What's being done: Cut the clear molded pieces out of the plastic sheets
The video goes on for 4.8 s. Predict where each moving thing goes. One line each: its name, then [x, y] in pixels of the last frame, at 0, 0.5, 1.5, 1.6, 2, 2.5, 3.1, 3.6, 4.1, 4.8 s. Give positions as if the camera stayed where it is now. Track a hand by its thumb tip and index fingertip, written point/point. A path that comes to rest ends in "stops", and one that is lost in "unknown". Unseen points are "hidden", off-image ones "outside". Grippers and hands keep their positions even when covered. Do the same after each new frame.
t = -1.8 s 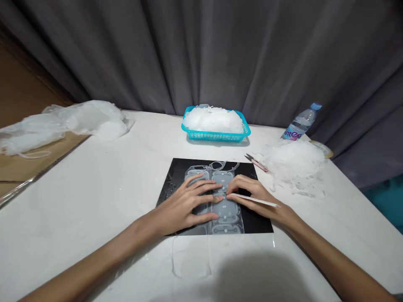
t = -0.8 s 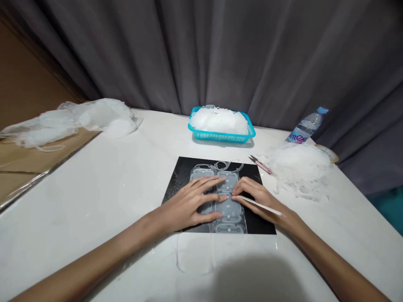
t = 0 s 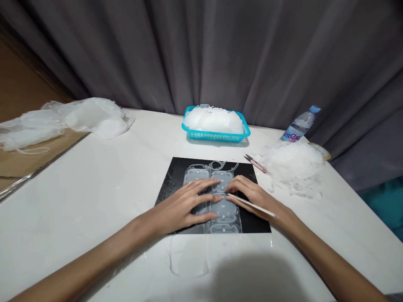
white craft knife: [251, 204] [284, 164] [251, 202] [252, 203] [257, 218] [287, 156] [275, 183] [262, 178] [251, 174] [251, 174]
clear molded plastic sheet: [212, 206] [212, 206] [212, 206] [212, 206] [212, 206] [216, 203] [210, 207] [209, 210] [209, 215] [211, 216]
clear molded plastic piece: [222, 179] [222, 179] [222, 179] [222, 179] [223, 182] [217, 179] [208, 176] [208, 184] [208, 193] [210, 201]
left hand: [215, 218]/[224, 200] [213, 218]/[222, 201] [216, 217]/[224, 200] [215, 217]/[224, 200] [215, 216]/[224, 199] [213, 214]/[222, 199] [217, 173]/[211, 179] [213, 176]/[205, 177] [220, 191]/[210, 185] [218, 195]/[213, 196]
right hand: [230, 198]/[226, 194] [259, 151]/[253, 152] [231, 197]/[232, 199] [231, 198]/[231, 199] [228, 194]/[223, 192] [268, 145]/[264, 149] [245, 171]/[242, 172] [224, 189]/[222, 182] [221, 193]/[224, 195] [229, 195]/[230, 185]

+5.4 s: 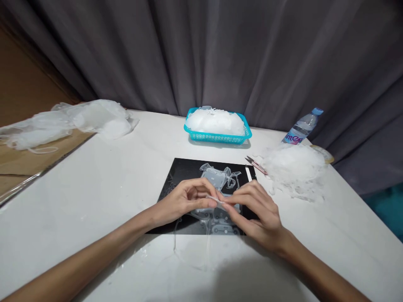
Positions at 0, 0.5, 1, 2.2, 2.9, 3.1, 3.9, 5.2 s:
clear molded plastic piece: [216, 200] [220, 197] [218, 197] [219, 199] [222, 198] [224, 196] [222, 192] [225, 195]
left hand: [217, 204]/[217, 201] [219, 197]/[218, 199] [212, 197]/[223, 196] [208, 198]/[224, 198] [207, 204]/[223, 197] [211, 206]/[227, 194] [208, 212]/[227, 198] [208, 202]/[225, 190]
right hand: [229, 206]/[222, 204] [227, 195]/[234, 161] [231, 201]/[226, 198] [232, 205]/[224, 199] [231, 201]/[230, 202] [231, 203]/[227, 204] [231, 204]/[226, 205] [234, 199]/[231, 201]

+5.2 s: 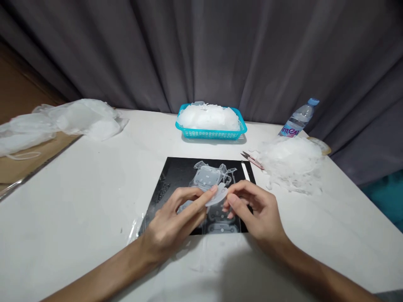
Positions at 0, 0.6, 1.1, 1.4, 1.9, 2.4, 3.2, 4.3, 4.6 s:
pink thread snips: [253, 160] [253, 160] [253, 160] [253, 160] [249, 159] [228, 188] [208, 207] stops
clear molded plastic piece: [217, 195] [216, 198] [218, 204] [221, 209] [218, 209] [216, 201] [212, 212] stops
left hand: [200, 203]/[217, 189] [209, 205]/[218, 181] [210, 210]/[219, 205] [209, 210]/[216, 203] [207, 209]/[212, 204] [204, 204]/[211, 199] [207, 209]/[211, 207] stops
right hand: [227, 198]/[225, 200] [227, 204]/[219, 204] [227, 200]/[224, 200] [246, 161]/[243, 154] [254, 159]/[247, 157] [231, 192]/[225, 187] [231, 205]/[213, 195] [230, 207]/[212, 197] [230, 203]/[213, 198]

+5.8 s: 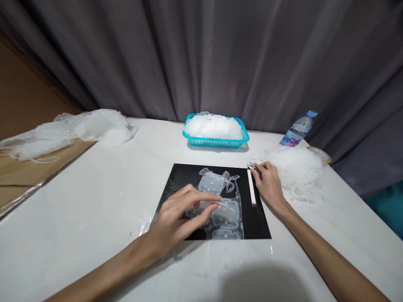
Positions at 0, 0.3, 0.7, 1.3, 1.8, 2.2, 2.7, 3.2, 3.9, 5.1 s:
pink thread snips: [255, 168] [255, 168] [255, 168] [258, 163] [248, 203] [246, 206] [246, 210] [238, 199] [232, 207] [252, 170]
clear molded plastic piece: [222, 208] [224, 210] [225, 210] [227, 208] [220, 205] [222, 216] [220, 214] [219, 213] [209, 216] [218, 212]
left hand: [211, 208]/[218, 200] [211, 211]/[222, 206] [213, 211]/[220, 206] [211, 214]/[227, 206] [210, 208]/[219, 203] [217, 211]/[219, 212] [218, 216]/[220, 212] [216, 214]/[219, 211] [219, 214]/[217, 214] [218, 206]/[222, 199]
right hand: [253, 168]/[251, 165] [253, 168]/[251, 165] [254, 168]/[252, 165] [256, 165]/[253, 157] [230, 210]/[229, 208] [230, 211]/[230, 209] [229, 221]/[227, 214] [243, 207]/[223, 199] [234, 210]/[222, 206] [253, 172]/[247, 168]

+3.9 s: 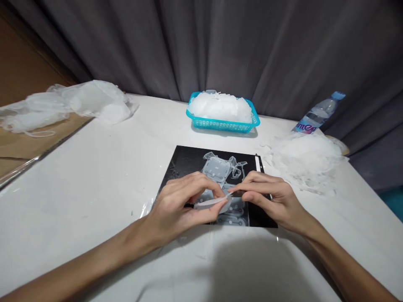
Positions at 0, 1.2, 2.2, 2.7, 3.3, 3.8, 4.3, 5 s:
pink thread snips: [242, 194] [261, 155] [264, 158] [271, 168] stops
clear molded plastic sheet: [220, 207] [220, 207] [220, 207] [220, 207] [220, 207] [213, 196] stops
clear molded plastic piece: [213, 201] [223, 197] [230, 196] [226, 194] [229, 193] [234, 159] hidden hidden
left hand: [224, 199]/[222, 200] [222, 191]/[227, 185] [222, 193]/[227, 193] [221, 193]/[223, 193] [219, 199]/[230, 199] [214, 201]/[217, 169] [212, 194]/[210, 168] [202, 187]/[211, 163]
right hand: [241, 196]/[228, 192] [262, 157]/[255, 153] [263, 157]/[264, 161] [236, 194]/[235, 189] [238, 195]/[229, 191] [245, 153]/[240, 153] [252, 114]/[253, 112] [253, 172]/[238, 165]

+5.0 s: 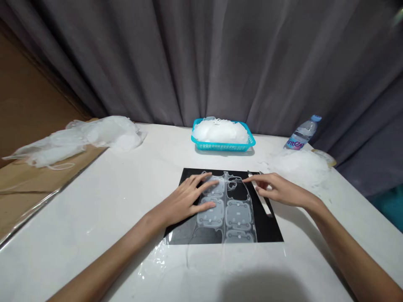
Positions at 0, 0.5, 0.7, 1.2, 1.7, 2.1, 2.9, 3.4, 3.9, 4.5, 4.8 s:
white craft knife: [261, 195] [264, 208] [253, 203] [240, 206] [240, 212] [243, 222] [262, 186] [273, 219] [230, 221] [236, 224] [238, 220]
clear molded plastic sheet: [225, 212] [228, 214] [228, 216] [228, 216] [228, 216] [228, 216] [225, 212] [225, 214] [219, 216] stops
clear molded plastic piece: [215, 186] [215, 186] [215, 186] [215, 186] [215, 186] [215, 186] [228, 176] [213, 186] [213, 190] [212, 191] [215, 191]
left hand: [214, 204]/[219, 181] [222, 215]/[222, 186] [221, 216]/[224, 190] [218, 217]/[223, 190] [220, 217]/[224, 190] [219, 216]/[224, 190] [218, 209]/[216, 168] [223, 189]/[215, 188] [225, 194]/[214, 193] [224, 196]/[216, 195] [228, 196]/[225, 195]
right hand: [258, 187]/[244, 181] [242, 191]/[231, 200] [230, 198]/[223, 204] [222, 207]/[221, 207] [222, 209]/[217, 209] [225, 211]/[218, 210] [241, 172]/[234, 171] [252, 185]/[234, 187] [220, 205]/[225, 205] [223, 205]/[225, 198] [223, 203]/[225, 202]

